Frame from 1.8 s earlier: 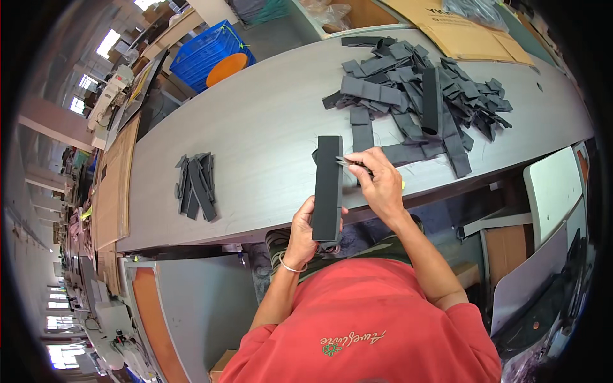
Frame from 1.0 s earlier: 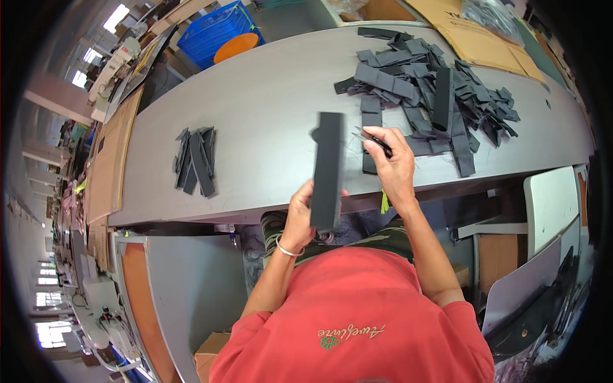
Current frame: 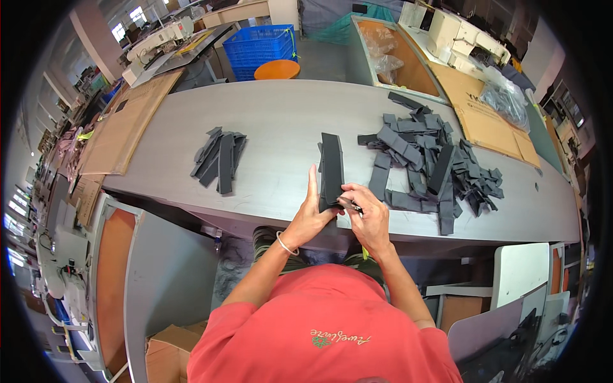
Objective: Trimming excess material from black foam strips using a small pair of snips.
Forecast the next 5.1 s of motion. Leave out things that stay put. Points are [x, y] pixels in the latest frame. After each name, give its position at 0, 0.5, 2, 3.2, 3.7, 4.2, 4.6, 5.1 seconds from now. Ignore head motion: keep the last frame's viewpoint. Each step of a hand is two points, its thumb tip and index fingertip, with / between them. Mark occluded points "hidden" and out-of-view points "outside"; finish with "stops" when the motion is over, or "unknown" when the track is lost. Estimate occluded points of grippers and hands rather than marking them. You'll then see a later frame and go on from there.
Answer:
black foam strip with gray fabric tabs: [331, 172] [339, 191] [313, 195] [311, 190] [311, 189] [310, 181] [322, 187] [331, 177]
small snips with yellow-green ribbon: [351, 205] [379, 164] [348, 194] [369, 191] [366, 193] [357, 200] [345, 217] [345, 202]
left hand: [331, 205]/[305, 160] [327, 204]/[330, 192] [323, 206]/[321, 201] [318, 206]/[320, 200] [317, 208]/[322, 202] [313, 200]/[312, 192] [320, 198]/[324, 192] [334, 204]/[335, 200]
right hand: [345, 208]/[341, 194] [364, 164]/[361, 172] [345, 198]/[346, 193] [364, 193]/[364, 186] [366, 192]/[365, 189] [354, 203]/[352, 195] [339, 226]/[334, 213] [337, 202]/[338, 194]

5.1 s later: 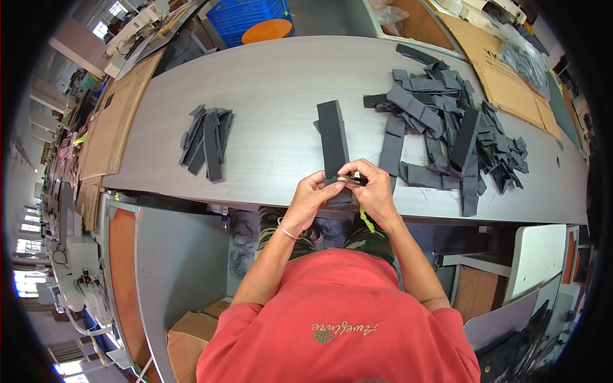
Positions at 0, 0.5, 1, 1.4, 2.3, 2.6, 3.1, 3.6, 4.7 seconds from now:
black foam strip with gray fabric tabs: [334, 150] [322, 152] [320, 155] [319, 154] [342, 197] [323, 216] [316, 222] [315, 220] [328, 216]
small snips with yellow-green ribbon: [352, 180] [350, 192] [365, 184] [360, 189] [371, 187] [363, 177] [352, 179] [362, 172] [347, 192]
left hand: [339, 183]/[340, 176] [330, 173]/[329, 171] [327, 170]/[327, 172] [324, 174]/[326, 173] [328, 180]/[318, 156] [333, 179]/[342, 175] [335, 186]/[340, 189] [330, 184]/[338, 184] [318, 170]/[327, 158]
right hand: [343, 181]/[343, 170] [347, 196]/[342, 187] [359, 189]/[360, 177] [355, 193]/[355, 185] [359, 187]/[353, 180] [345, 180]/[346, 174] [359, 177]/[350, 170] [362, 178]/[354, 172] [342, 195]/[340, 175]

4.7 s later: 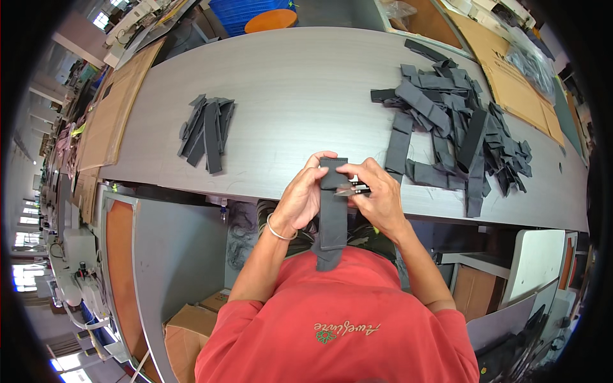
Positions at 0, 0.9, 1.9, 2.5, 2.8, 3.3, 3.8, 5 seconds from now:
small snips with yellow-green ribbon: [352, 189] [360, 177] [389, 178] [356, 196] [352, 195] [350, 195] [356, 194] [345, 199]
left hand: [324, 166]/[333, 153] [317, 165]/[324, 164] [340, 171]/[332, 174] [320, 161]/[315, 168] [321, 163]/[316, 169] [322, 162]/[316, 167] [321, 159]/[315, 168] [321, 160]/[323, 169]
right hand: [347, 191]/[346, 171] [353, 181]/[356, 173] [380, 179]/[371, 187] [353, 201]/[352, 192] [352, 197]/[352, 191] [347, 198]/[343, 188] [347, 201]/[328, 188] [342, 205]/[342, 194]

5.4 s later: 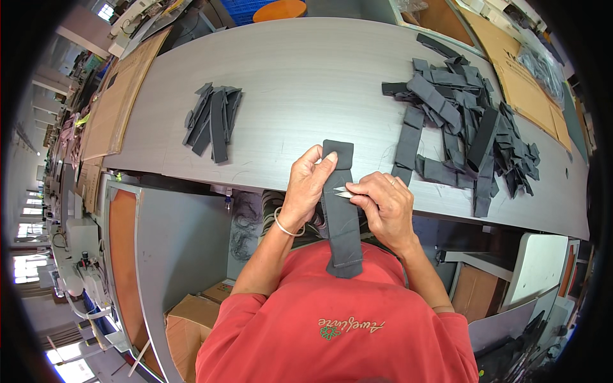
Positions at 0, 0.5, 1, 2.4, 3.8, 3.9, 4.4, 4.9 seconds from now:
black foam strip with gray fabric tabs: [341, 209] [341, 207] [339, 209] [365, 218] [343, 166] [330, 168] [318, 156] [321, 157]
small snips with yellow-green ribbon: [353, 192] [354, 192] [359, 190] [392, 163] [348, 232] [352, 226] [376, 185] [365, 185]
left hand: [332, 155]/[340, 155] [331, 151]/[331, 163] [323, 148]/[317, 169] [363, 211]/[367, 169] [343, 161]/[341, 153] [335, 160]/[327, 148] [333, 176]/[302, 136] [337, 183]/[297, 136]
right hand: [351, 197]/[352, 188] [349, 195]/[348, 184] [356, 197]/[333, 185] [362, 173]/[364, 158] [355, 221]/[349, 220] [360, 218]/[352, 216] [368, 186]/[369, 175] [365, 186]/[362, 176]

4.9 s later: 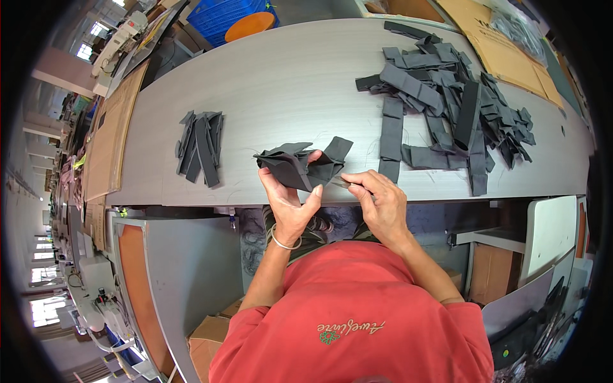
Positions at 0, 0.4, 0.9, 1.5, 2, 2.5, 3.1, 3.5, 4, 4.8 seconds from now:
black foam strip with gray fabric tabs: [302, 167] [304, 168] [303, 170] [305, 175] [299, 166] [317, 191] [321, 202] [315, 194] [319, 193] [320, 184]
small snips with yellow-green ribbon: [351, 186] [348, 185] [349, 187] [339, 187] [335, 182] [351, 167] [358, 160] [342, 198] [338, 202] [347, 182]
left hand: [322, 188]/[275, 151] [325, 192]/[281, 156] [324, 195]/[280, 159] [325, 198]/[283, 159] [320, 184]/[287, 149] [317, 178]/[304, 148] [317, 191]/[333, 180] [301, 191]/[323, 182] [304, 190]/[326, 183] [331, 197]/[319, 151]
right hand: [351, 186]/[347, 177] [352, 186]/[348, 180] [345, 186]/[345, 182] [333, 186]/[331, 177] [343, 181]/[338, 177] [357, 169]/[348, 157] [364, 157]/[356, 153] [346, 194]/[340, 190] [340, 202]/[333, 196] [353, 182]/[345, 174]

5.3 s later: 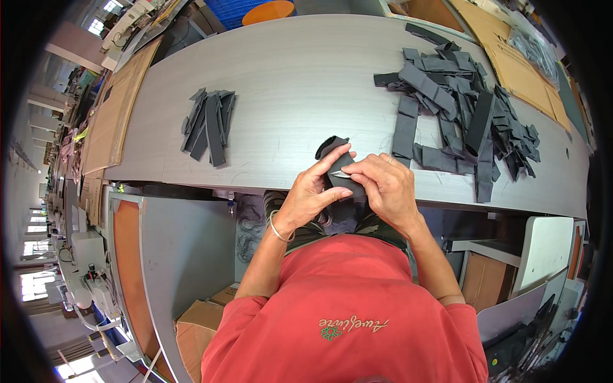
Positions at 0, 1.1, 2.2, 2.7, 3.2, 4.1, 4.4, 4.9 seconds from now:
black foam strip with gray fabric tabs: [341, 174] [329, 179] [329, 181] [330, 181] [335, 177] [336, 180] [333, 182] [337, 189]
small snips with yellow-green ribbon: [351, 176] [360, 172] [362, 175] [363, 175] [381, 164] [364, 193] [365, 190] [372, 163]
left hand: [351, 195]/[347, 146] [326, 190]/[338, 151] [334, 185]/[341, 160] [332, 185]/[341, 159] [336, 188]/[344, 173] [332, 156]/[337, 156] [335, 160]/[336, 156] [339, 172]/[339, 172]
right hand: [356, 175]/[350, 168] [369, 173]/[362, 166] [369, 174]/[362, 171] [366, 174]/[361, 172] [360, 172]/[362, 147] [367, 179]/[353, 165] [366, 191]/[352, 170] [373, 168]/[362, 158]

